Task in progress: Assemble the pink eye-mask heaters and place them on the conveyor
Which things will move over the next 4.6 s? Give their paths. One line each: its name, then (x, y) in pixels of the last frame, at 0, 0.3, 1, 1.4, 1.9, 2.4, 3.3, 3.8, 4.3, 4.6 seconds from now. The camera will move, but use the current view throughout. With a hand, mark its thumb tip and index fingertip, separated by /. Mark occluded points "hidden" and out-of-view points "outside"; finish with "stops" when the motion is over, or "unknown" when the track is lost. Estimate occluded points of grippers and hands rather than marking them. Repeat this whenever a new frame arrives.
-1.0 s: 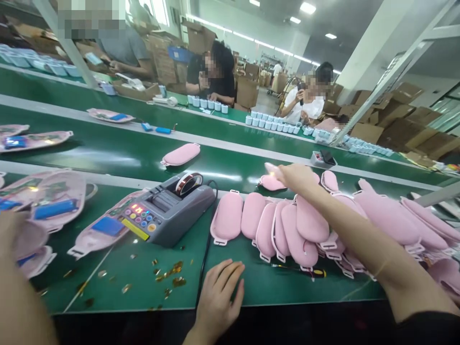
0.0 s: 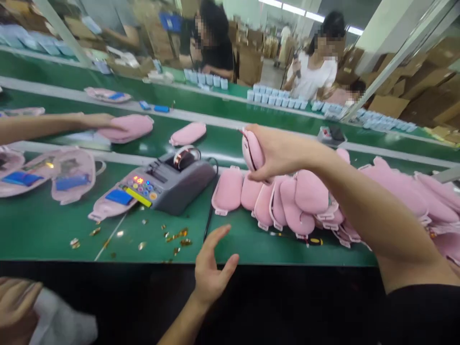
pink eye-mask heater: (252, 150) (241, 270) (233, 265) (233, 263) (230, 266) (231, 269) (231, 263) (231, 264) (233, 263) (235, 265)
left hand: (236, 253)/(230, 228) (249, 311)/(231, 248) (229, 267)/(231, 250) (228, 267)/(230, 249) (231, 270)/(230, 249) (233, 272)/(231, 249) (229, 273)/(227, 250) (232, 268)/(231, 248) (238, 269)/(232, 244) (242, 277)/(233, 249)
right hand: (249, 180)/(240, 141) (236, 291)/(230, 236) (242, 240)/(240, 241) (235, 251)/(230, 244) (235, 251)/(229, 253) (234, 257)/(236, 264) (240, 250)/(234, 243) (237, 252)/(231, 246) (237, 251)/(233, 256) (239, 249)/(236, 253)

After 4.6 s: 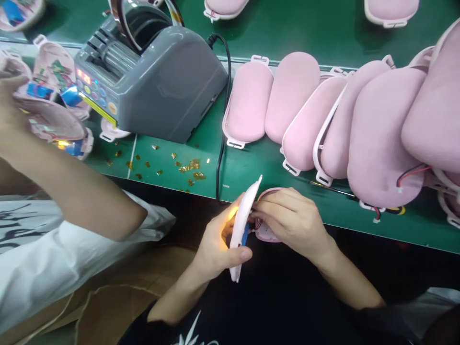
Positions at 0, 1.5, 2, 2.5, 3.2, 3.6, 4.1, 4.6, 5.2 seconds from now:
pink eye-mask heater: (249, 226) (258, 222) (254, 222) (254, 220) (251, 219) (265, 228) (267, 229) (270, 228) (261, 230)
left hand: (252, 252)/(252, 199) (240, 217)/(261, 199) unknown
right hand: (255, 209)/(251, 212) (260, 201)/(257, 205) (263, 199)/(258, 203) (263, 199)/(262, 200) (289, 216)/(304, 192) (300, 223)/(320, 189) (289, 238)/(280, 221) (289, 220)/(274, 200) (270, 248)/(269, 205)

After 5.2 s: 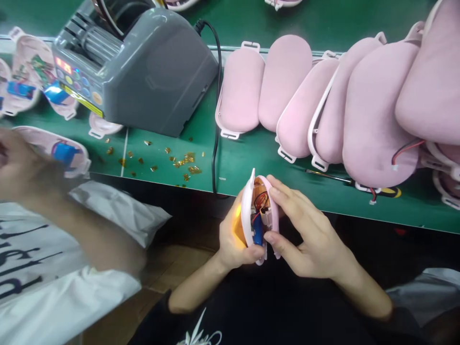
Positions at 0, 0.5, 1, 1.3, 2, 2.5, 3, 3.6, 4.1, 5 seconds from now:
pink eye-mask heater: (259, 217) (254, 249) (261, 231) (253, 229) (280, 194) (280, 190) (278, 188) (285, 206) (279, 211) (294, 220)
left hand: (269, 257)/(254, 185) (215, 316)/(257, 216) unknown
right hand: (268, 234)/(266, 189) (281, 243)/(255, 210) (280, 239)/(259, 224) (270, 259)/(262, 214) (288, 207)/(281, 186) (288, 203)/(291, 180) (290, 196)/(290, 179) (290, 221)/(294, 196) (294, 227)/(296, 210) (301, 253)/(291, 238)

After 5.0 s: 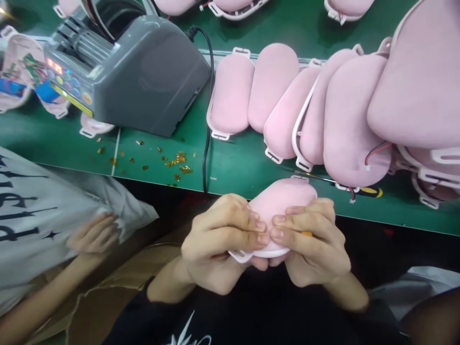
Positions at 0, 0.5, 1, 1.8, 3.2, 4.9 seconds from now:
pink eye-mask heater: (275, 217) (249, 195) (246, 189) (245, 199) outside outside
pink eye-mask heater: (239, 7) (239, 7) (239, 7) (239, 7) hidden (242, 210)
left hand: (277, 262)/(265, 247) (241, 216)/(238, 203) (230, 194)/(234, 191) (197, 205)/(186, 200) (227, 169)/(233, 162) (209, 229)/(228, 190)
right hand: (277, 246)/(266, 232) (254, 207)/(255, 197) (244, 196)/(243, 189) (275, 212)/(260, 204) unknown

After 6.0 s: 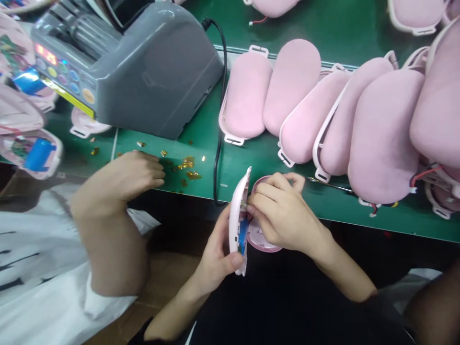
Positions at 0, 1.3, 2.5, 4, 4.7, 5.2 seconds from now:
left hand: (237, 255)/(238, 201) (234, 255)/(250, 201) (230, 252)/(251, 201) (231, 255)/(249, 200) (230, 250)/(249, 205) unknown
right hand: (253, 202)/(254, 210) (248, 198)/(252, 203) (254, 198)/(252, 203) (256, 199)/(256, 208) (255, 204)/(259, 198) (264, 217)/(254, 221)

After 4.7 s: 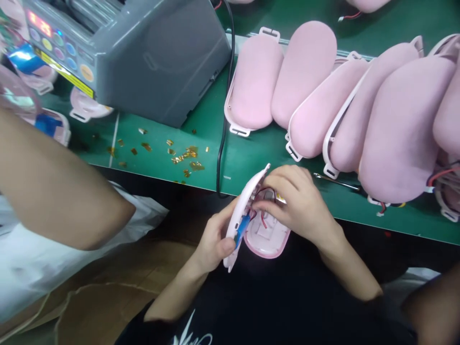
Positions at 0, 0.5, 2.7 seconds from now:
pink eye-mask heater: (254, 219) (258, 217) (289, 223)
right hand: (260, 198)/(264, 192) (268, 212)/(258, 215) (298, 251)/(313, 178)

